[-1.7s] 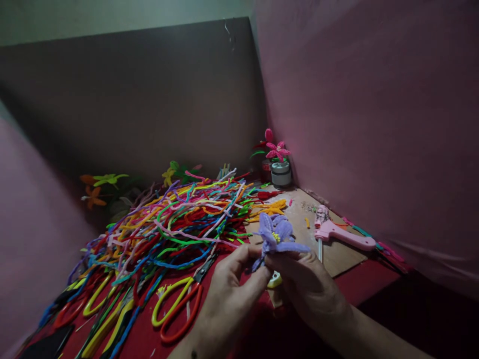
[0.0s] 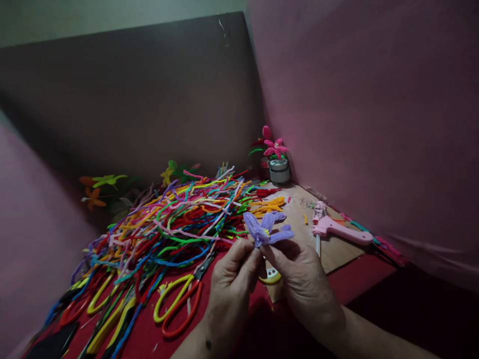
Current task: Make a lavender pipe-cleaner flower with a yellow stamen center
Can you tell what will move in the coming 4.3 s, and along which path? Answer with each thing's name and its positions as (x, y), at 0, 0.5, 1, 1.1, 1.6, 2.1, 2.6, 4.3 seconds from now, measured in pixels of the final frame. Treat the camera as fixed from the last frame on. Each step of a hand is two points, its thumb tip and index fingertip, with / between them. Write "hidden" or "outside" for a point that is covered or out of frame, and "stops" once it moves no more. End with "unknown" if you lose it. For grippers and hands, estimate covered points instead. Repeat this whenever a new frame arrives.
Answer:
lavender pipe-cleaner flower with yellow center: (265, 232) (266, 233) (268, 237) (264, 240) (271, 238) (268, 248) (265, 247) (216, 216)
left hand: (263, 250)/(265, 263) (259, 251)/(262, 265) (259, 251)/(261, 265) (259, 252)/(258, 272) (264, 252)/(268, 253) (255, 249)/(255, 257) (247, 237)/(244, 262) (226, 228)/(225, 235)
right hand: (263, 246)/(258, 248) (260, 251)/(260, 249) (263, 255)/(262, 270) (262, 259)/(258, 269) (266, 253)/(256, 251) (262, 263)/(254, 252) (259, 262)/(249, 262) unknown

